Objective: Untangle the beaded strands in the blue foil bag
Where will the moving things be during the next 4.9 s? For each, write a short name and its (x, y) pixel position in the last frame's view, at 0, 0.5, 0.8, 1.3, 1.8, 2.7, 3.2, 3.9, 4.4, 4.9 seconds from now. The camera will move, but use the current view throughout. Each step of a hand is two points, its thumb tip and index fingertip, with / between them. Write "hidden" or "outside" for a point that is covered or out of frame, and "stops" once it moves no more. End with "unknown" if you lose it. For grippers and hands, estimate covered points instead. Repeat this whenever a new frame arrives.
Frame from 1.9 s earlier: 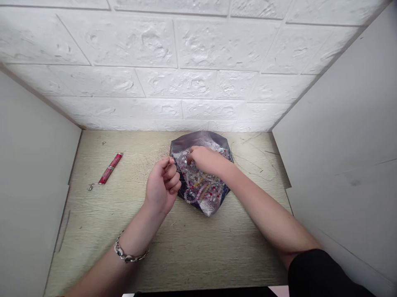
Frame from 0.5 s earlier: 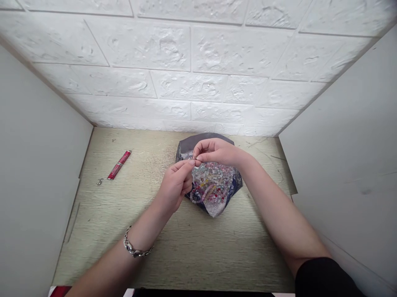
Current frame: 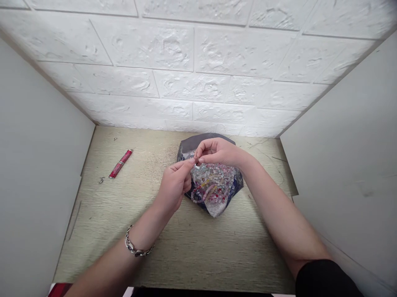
thin clear beaded strand: (196, 162) (190, 157) (194, 158) (194, 161) (195, 161) (193, 160) (194, 160) (190, 160) (192, 159) (198, 162)
left hand: (197, 160)/(195, 170) (190, 158)/(191, 159) (196, 159)/(196, 167) (195, 160)/(195, 172) (196, 161)/(197, 171) (193, 157)/(196, 170) (190, 158)/(196, 163) (188, 158)/(190, 164) (191, 157)/(193, 164) (196, 161)/(200, 170)
right hand: (200, 162)/(198, 159) (194, 157)/(191, 158) (196, 159)/(194, 155) (196, 161)/(195, 157) (197, 162)/(195, 158) (195, 162)/(199, 164) (210, 151)/(204, 155) (206, 164)/(203, 167) (197, 158)/(196, 159) (200, 155)/(198, 153)

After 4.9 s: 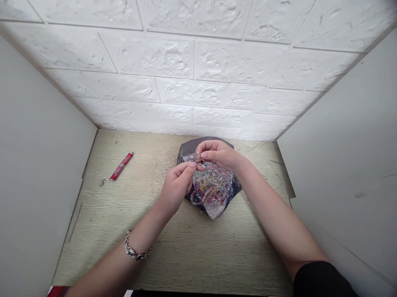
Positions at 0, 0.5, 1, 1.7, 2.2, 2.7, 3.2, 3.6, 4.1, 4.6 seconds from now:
thin clear beaded strand: (198, 164) (196, 163) (195, 163) (194, 164) (191, 161) (184, 158) stops
left hand: (196, 164)/(200, 172) (193, 163)/(200, 168) (193, 162)/(198, 169) (194, 163)/(193, 177) (189, 158)/(200, 169) (181, 156)/(184, 161) (181, 157)/(184, 161) (185, 157)/(187, 162) (187, 158)/(189, 163) (182, 161)/(185, 165)
right hand: (199, 157)/(198, 156) (198, 159)/(197, 158) (198, 159)/(197, 158) (195, 165)/(195, 164) (195, 161)/(198, 164) (208, 159)/(205, 163) (203, 164)/(202, 167) (201, 164)/(200, 165) (197, 164)/(195, 165) (197, 164)/(198, 170)

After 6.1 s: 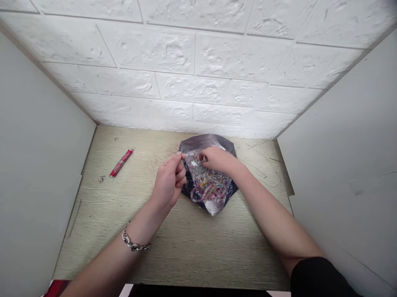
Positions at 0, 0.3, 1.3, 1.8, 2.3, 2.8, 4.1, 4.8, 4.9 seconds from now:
thin clear beaded strand: (183, 154) (184, 155) (188, 155) (193, 157) (191, 157) (193, 159) stops
left hand: (183, 154)/(184, 159) (184, 155)/(185, 160) (190, 155)/(189, 161) (194, 158)/(192, 162) (191, 156)/(190, 163) (191, 158)/(191, 166) (193, 159)/(194, 164) (196, 160)/(193, 169) (197, 160)/(192, 169)
right hand: (205, 162)/(201, 162) (198, 163)/(198, 164) (194, 148)/(197, 156) (200, 154)/(197, 153) (198, 156)/(194, 156) (198, 156)/(194, 154) (196, 158)/(190, 157) (195, 160)/(189, 160) (195, 161)/(189, 160)

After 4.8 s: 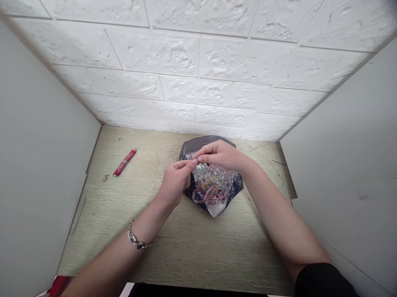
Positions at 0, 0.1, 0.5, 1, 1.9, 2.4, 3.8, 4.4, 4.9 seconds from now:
thin clear beaded strand: (197, 161) (197, 161) (198, 160) (200, 161) (198, 165) (203, 167) stops
left hand: (199, 161)/(195, 169) (199, 161)/(195, 169) (198, 160)/(198, 165) (200, 161)/(201, 165) (197, 163)/(220, 178) (203, 164)/(204, 173) stops
right hand: (197, 160)/(192, 161) (198, 162)/(191, 161) (202, 160)/(196, 159) (208, 149)/(206, 152) (211, 154)/(209, 158) (224, 149)/(217, 152) (221, 156)/(219, 157) (226, 155)/(220, 157) (217, 162)/(213, 162)

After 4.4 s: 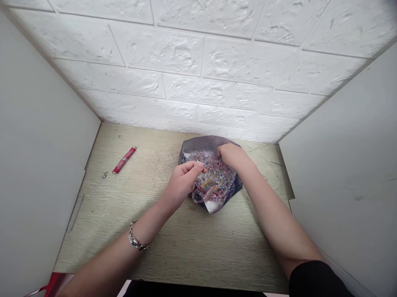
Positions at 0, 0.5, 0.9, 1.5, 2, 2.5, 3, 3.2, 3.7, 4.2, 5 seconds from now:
right hand: (226, 155)/(220, 157) (217, 162)/(213, 161) (213, 157)/(204, 160) (213, 161)/(206, 160) (213, 163)/(208, 164) (211, 163)/(210, 166) (208, 159)/(207, 163) (203, 155)/(201, 157) (202, 159)/(201, 157) stops

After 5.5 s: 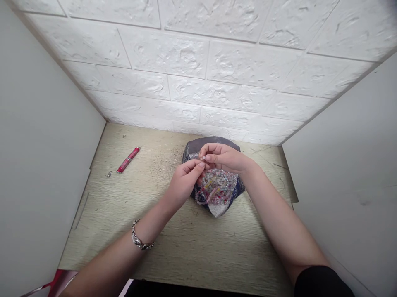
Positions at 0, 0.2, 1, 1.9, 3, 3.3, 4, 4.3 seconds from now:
right hand: (204, 159)/(203, 158) (204, 159)/(203, 158) (203, 161)/(203, 160) (203, 161)/(204, 163) (215, 160)/(210, 164) (214, 164)/(211, 167) (213, 147)/(215, 155) (205, 151)/(207, 155)

